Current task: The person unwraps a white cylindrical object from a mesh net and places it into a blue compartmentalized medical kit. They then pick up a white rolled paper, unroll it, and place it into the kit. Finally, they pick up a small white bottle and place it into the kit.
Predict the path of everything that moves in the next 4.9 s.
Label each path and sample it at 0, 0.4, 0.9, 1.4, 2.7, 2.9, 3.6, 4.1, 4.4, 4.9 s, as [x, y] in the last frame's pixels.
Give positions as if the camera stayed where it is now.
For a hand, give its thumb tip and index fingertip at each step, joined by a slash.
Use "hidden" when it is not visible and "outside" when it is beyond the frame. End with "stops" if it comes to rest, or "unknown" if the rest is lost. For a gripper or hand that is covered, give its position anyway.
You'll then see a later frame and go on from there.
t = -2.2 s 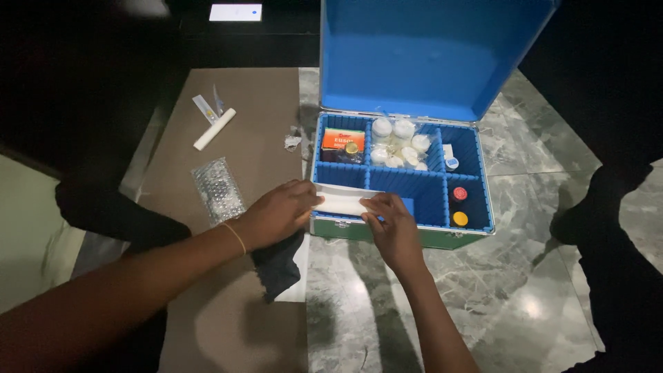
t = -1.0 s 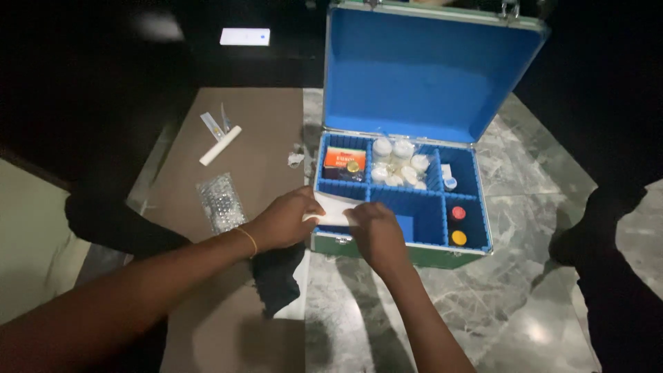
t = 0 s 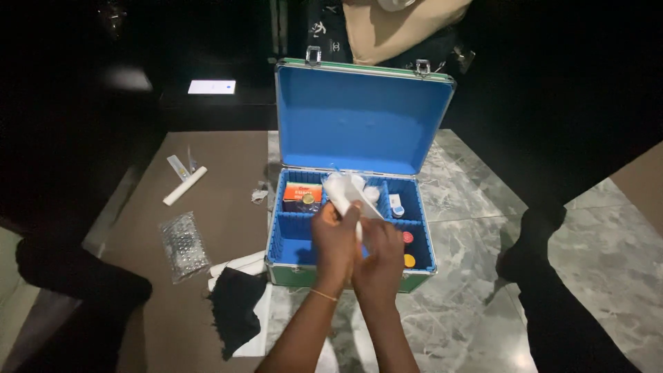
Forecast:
white gauze bandage roll: [349, 203] [348, 220] [340, 205] [361, 217] [368, 215] [376, 217] [362, 219] [366, 224] [374, 237] [363, 218]
left hand: [358, 203]/[357, 208] [350, 214]/[354, 210] [343, 210]/[333, 202] [357, 217]/[345, 203] [361, 227]/[355, 219] [366, 225]/[363, 217] [361, 223]/[348, 206] [362, 223]/[356, 213] [373, 228]/[374, 215] [365, 220]/[360, 207]
right hand: [355, 236]/[362, 218] [362, 218]/[372, 210] [358, 224]/[355, 227] [369, 214]/[362, 224] [365, 223]/[364, 213] [369, 222]/[372, 216] [362, 219]/[359, 214] [359, 223]/[361, 216] [377, 219]/[378, 215] [376, 219]/[375, 216]

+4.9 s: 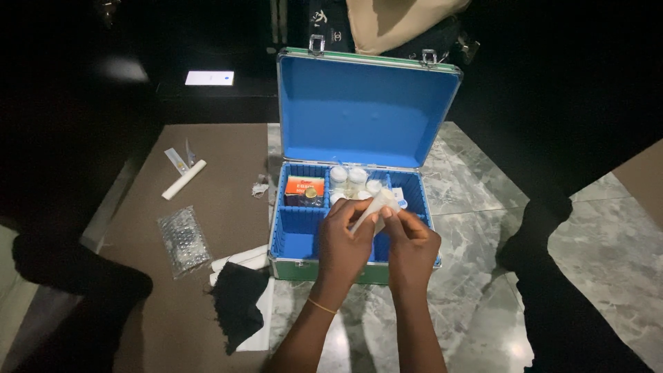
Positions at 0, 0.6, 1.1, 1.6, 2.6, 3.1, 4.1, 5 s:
white gauze bandage roll: [373, 211] [379, 208] [378, 207] [388, 211] [353, 252] [361, 252] [396, 229] [371, 240]
left hand: [376, 214]/[371, 200] [377, 214]/[373, 203] [371, 218]/[370, 204] [378, 223]/[376, 207] [372, 243]/[378, 245] [382, 251]/[382, 252] [387, 250]/[370, 215] [371, 246]/[362, 242]
right hand: [387, 212]/[385, 209] [389, 214]/[388, 208] [385, 216]/[384, 206] [381, 211]/[391, 205] [380, 218]/[374, 209] [383, 227]/[380, 217] [414, 219]/[418, 208] [381, 229]/[383, 218]

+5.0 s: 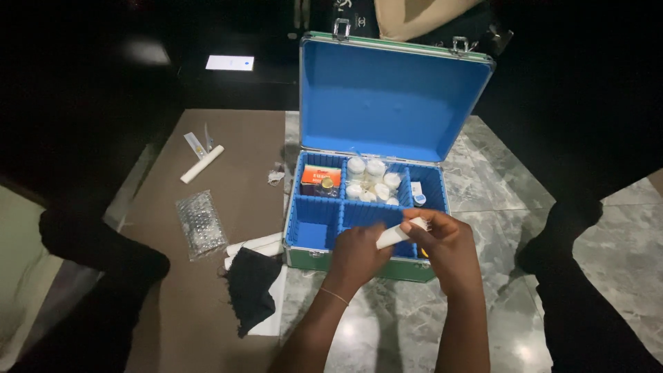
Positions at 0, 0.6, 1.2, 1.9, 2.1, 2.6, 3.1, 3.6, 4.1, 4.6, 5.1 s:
white gauze bandage roll: [392, 236] [394, 232] [404, 222] [404, 195] [404, 197] [399, 201] [398, 197] [434, 193] [416, 175] [385, 181] [370, 188]
left hand: [391, 242]/[382, 237] [390, 245]/[379, 234] [394, 204]/[388, 206] [364, 188]/[368, 172] [364, 190]/[366, 180] [374, 198]/[372, 181] [365, 188]/[364, 178] [355, 198]/[350, 184] [381, 232]/[367, 219] [367, 229]/[372, 212] [353, 213]/[352, 199]
right hand: [404, 225]/[406, 214] [416, 227]/[420, 215] [424, 224]/[428, 211] [439, 211]/[445, 199] [438, 213]/[445, 201] [426, 218]/[428, 205] [431, 217]/[434, 203] [462, 205]/[472, 190] [438, 179]/[443, 163] [401, 179]/[400, 164] [385, 183]/[385, 169]

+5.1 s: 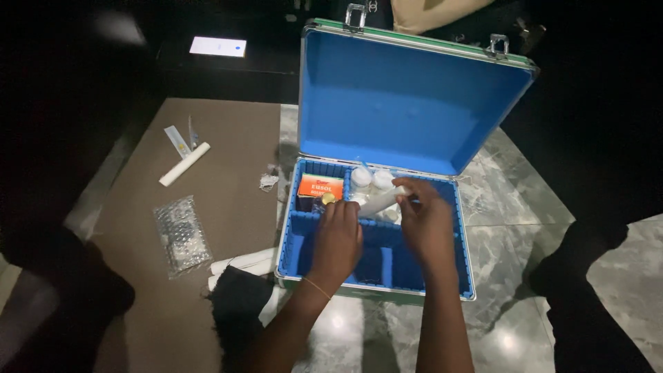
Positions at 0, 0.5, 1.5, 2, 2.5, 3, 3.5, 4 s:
white gauze bandage roll: [380, 202] [365, 206] [364, 213] [361, 209] [360, 209] [368, 213] [376, 216] [376, 216]
left hand: [358, 226]/[358, 210] [355, 224]/[354, 204] [356, 226]/[355, 198] [355, 224]/[356, 199] [356, 225]/[354, 196] [355, 225]/[354, 198] [356, 227]/[365, 196] [362, 238]/[367, 225]
right hand: [396, 197]/[397, 181] [379, 204]/[371, 188] [361, 212]/[358, 205] [362, 216]/[361, 197] [360, 211]/[358, 203] [364, 216]/[355, 205] [398, 216]/[401, 197] [399, 217]/[396, 208]

